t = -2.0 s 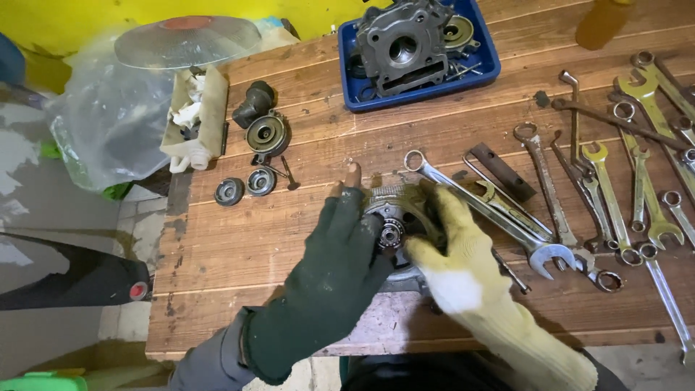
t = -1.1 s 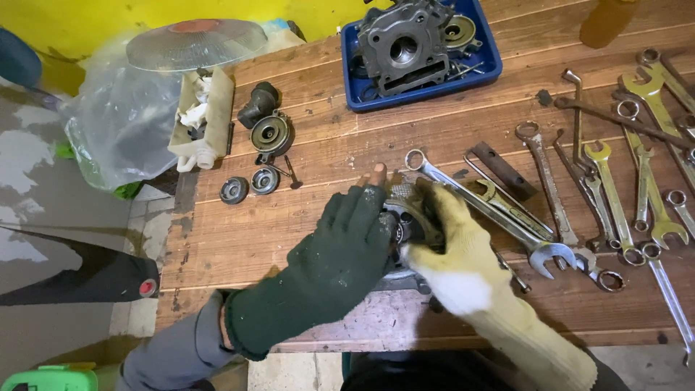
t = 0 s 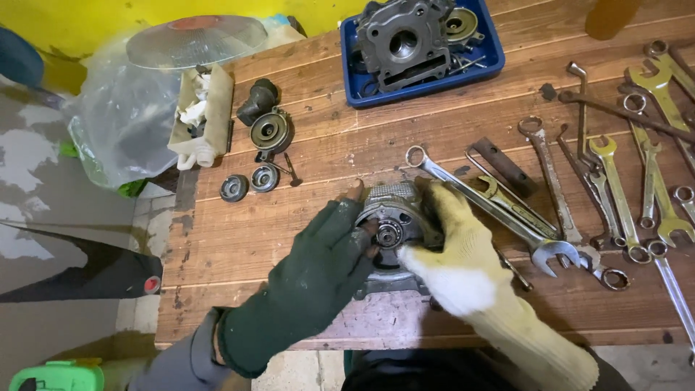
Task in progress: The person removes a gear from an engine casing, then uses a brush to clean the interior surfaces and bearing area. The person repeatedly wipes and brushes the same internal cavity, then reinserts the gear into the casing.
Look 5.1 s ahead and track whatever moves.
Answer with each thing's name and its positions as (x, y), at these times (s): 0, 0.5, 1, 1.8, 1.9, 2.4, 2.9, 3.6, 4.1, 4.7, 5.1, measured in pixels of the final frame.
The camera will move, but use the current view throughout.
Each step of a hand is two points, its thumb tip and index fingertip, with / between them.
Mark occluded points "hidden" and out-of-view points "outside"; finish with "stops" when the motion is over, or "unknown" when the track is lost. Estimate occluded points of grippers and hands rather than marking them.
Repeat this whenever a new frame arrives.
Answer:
grey metal engine casing with central bearing: (391, 237) (389, 235) (372, 234) (373, 223) stops
left hand: (372, 254)/(374, 221) (370, 245)/(372, 221) (358, 228)/(350, 170) (366, 207)/(375, 173) (364, 205)/(375, 174) (361, 213)/(370, 170) (367, 211)/(375, 174) (366, 206)/(367, 164) (370, 210)/(369, 167) (373, 213)/(372, 170) (376, 210)/(374, 166)
right hand: (405, 252)/(432, 182) (400, 249)/(436, 179) (393, 249)/(387, 221) (431, 231)/(380, 201) (405, 222)/(383, 205) (439, 237)/(377, 199) (417, 210)/(391, 204) (404, 224)/(380, 203) (382, 218)/(396, 217) (388, 227)/(393, 227) (393, 219)/(395, 218)

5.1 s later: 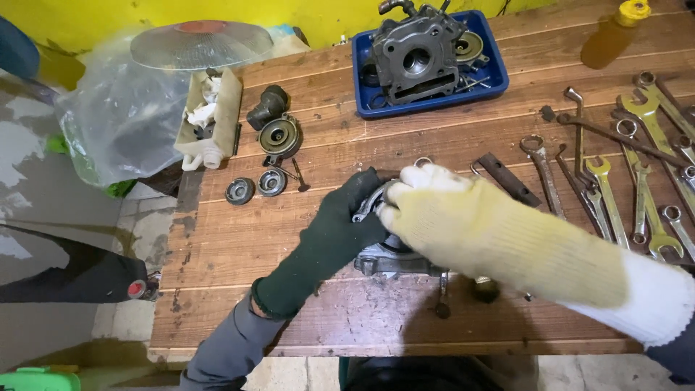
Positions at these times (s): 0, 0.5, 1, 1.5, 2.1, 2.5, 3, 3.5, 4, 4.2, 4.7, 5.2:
grey metal engine casing with central bearing: (391, 225) (398, 216) (404, 221) (399, 219) (398, 221) (400, 223) (404, 227) (405, 243) (404, 244) (404, 246) (402, 244) (406, 235)
left hand: (396, 213)/(395, 170) (399, 211)/(394, 166) (397, 220)/(394, 176) (406, 227)/(401, 176) (406, 222)/(394, 170) (402, 215)/(396, 169) (389, 225)/(393, 181) (388, 241)/(396, 203) (384, 239)/(394, 208) (384, 241)/(392, 207) (385, 236)/(391, 198) (388, 233)/(396, 210)
right hand: (410, 222)/(411, 222) (412, 213)/(416, 215) (432, 216)/(413, 207) (441, 221)/(409, 205) (420, 219)/(400, 215) (413, 219)/(408, 223) (440, 239)/(448, 195) (417, 244)/(450, 201) (412, 264)/(418, 259) (408, 260)/(414, 262) (402, 263)/(419, 239) (414, 263)/(455, 222)

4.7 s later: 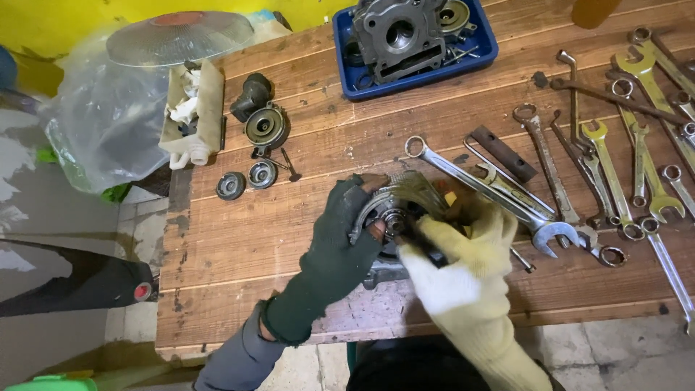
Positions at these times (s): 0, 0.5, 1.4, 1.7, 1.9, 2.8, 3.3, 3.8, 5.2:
grey metal engine casing with central bearing: (396, 228) (400, 219) (407, 180) (409, 180) (408, 180) (410, 179) (408, 183) (411, 182) (406, 169)
left hand: (378, 221)/(382, 182) (382, 219)/(387, 194) (388, 165)/(392, 162) (387, 164)/(397, 153) (386, 167)/(384, 167) (398, 168)/(384, 164) (396, 162)/(377, 167) (385, 166)/(381, 167) (377, 177)/(379, 179)
right hand: (398, 248)/(414, 222) (411, 247)/(449, 202) (409, 213)/(454, 171) (411, 217)/(455, 176) (412, 217)/(453, 172) (414, 216)/(445, 171) (411, 226)/(457, 177) (408, 218)/(453, 164) (439, 195)/(464, 150)

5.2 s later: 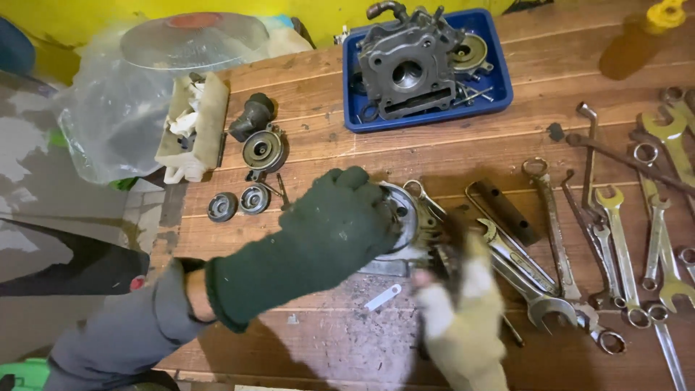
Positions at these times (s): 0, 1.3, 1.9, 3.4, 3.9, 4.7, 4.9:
grey metal engine casing with central bearing: (395, 228) (370, 242) (371, 242) (370, 281) stops
left hand: (366, 228)/(368, 231) (327, 203)/(361, 181) (337, 225)/(359, 188) (321, 284)/(344, 228) (321, 288)/(345, 228) (322, 290)/(342, 231) (319, 294)/(343, 234)
right hand: (424, 270)/(458, 218) (421, 281)/(426, 221) (407, 281)/(403, 238) (403, 321)/(400, 295) (403, 326)/(401, 294) stops

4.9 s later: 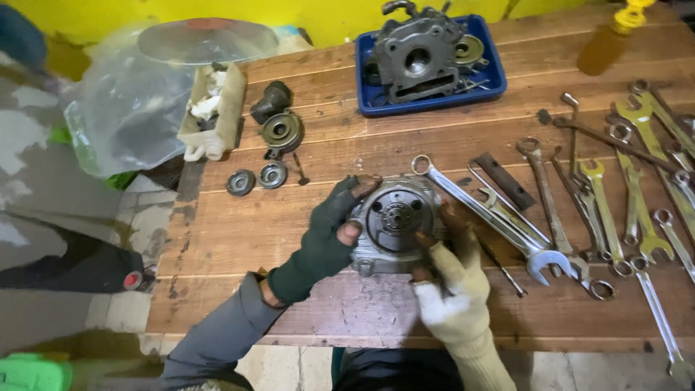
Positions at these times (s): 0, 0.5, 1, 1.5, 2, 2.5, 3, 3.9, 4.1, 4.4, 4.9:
grey metal engine casing with central bearing: (395, 225) (390, 227) (391, 228) (390, 227) (392, 227) (393, 226) (393, 226) (393, 224) (394, 216) (391, 191) (400, 196)
left hand: (354, 228)/(371, 183) (351, 225)/(369, 186) (355, 224)/(369, 187) (351, 225)/(369, 186) (347, 234)/(369, 187) (351, 232)/(369, 186) (352, 231)/(371, 185) (351, 227)/(372, 183) (351, 211)/(372, 175) (359, 167)/(377, 157) (203, 114)/(211, 117)
right hand: (421, 266)/(423, 236) (418, 267)/(422, 236) (418, 268)/(423, 237) (419, 270)/(422, 238) (417, 269)/(419, 240) (418, 269)/(421, 240) (419, 267)/(421, 239) (422, 263)/(422, 235) (428, 259)/(424, 221) (425, 211)/(423, 182) (433, 206)/(437, 184)

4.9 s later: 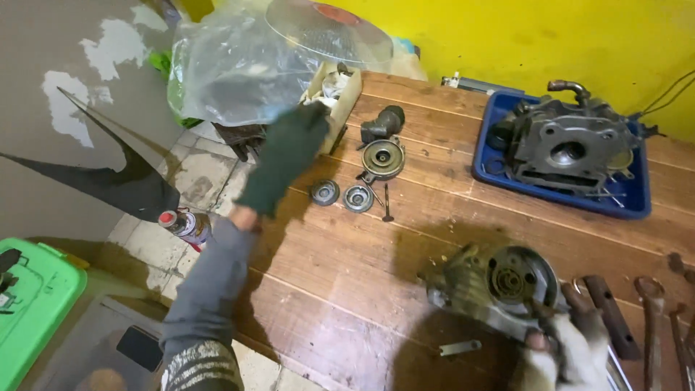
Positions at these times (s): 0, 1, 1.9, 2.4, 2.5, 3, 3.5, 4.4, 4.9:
grey metal engine casing with central bearing: (497, 291) (502, 284) (504, 288) (503, 286) (503, 286) (511, 297) (514, 290) (519, 300) (526, 300)
flat toothed metal gear: hidden hidden (331, 104) (442, 172) (474, 200) (540, 277) (518, 275) (534, 286) (532, 286)
left hand: (330, 125)/(332, 128) (317, 111)/(306, 112) (323, 98)/(318, 102) (431, 155)/(424, 159) (466, 179)/(453, 184) (541, 247)/(537, 257) (521, 249)/(516, 252) (539, 266)/(545, 265) (525, 263)/(562, 244)
right hand: (536, 324)/(546, 299) (540, 338)/(553, 306) (541, 334)/(547, 299) (538, 340)/(556, 310) (534, 339)/(556, 308) (536, 343)/(565, 304) (528, 336)/(550, 294) (527, 350)/(543, 306) (527, 344)/(534, 292)

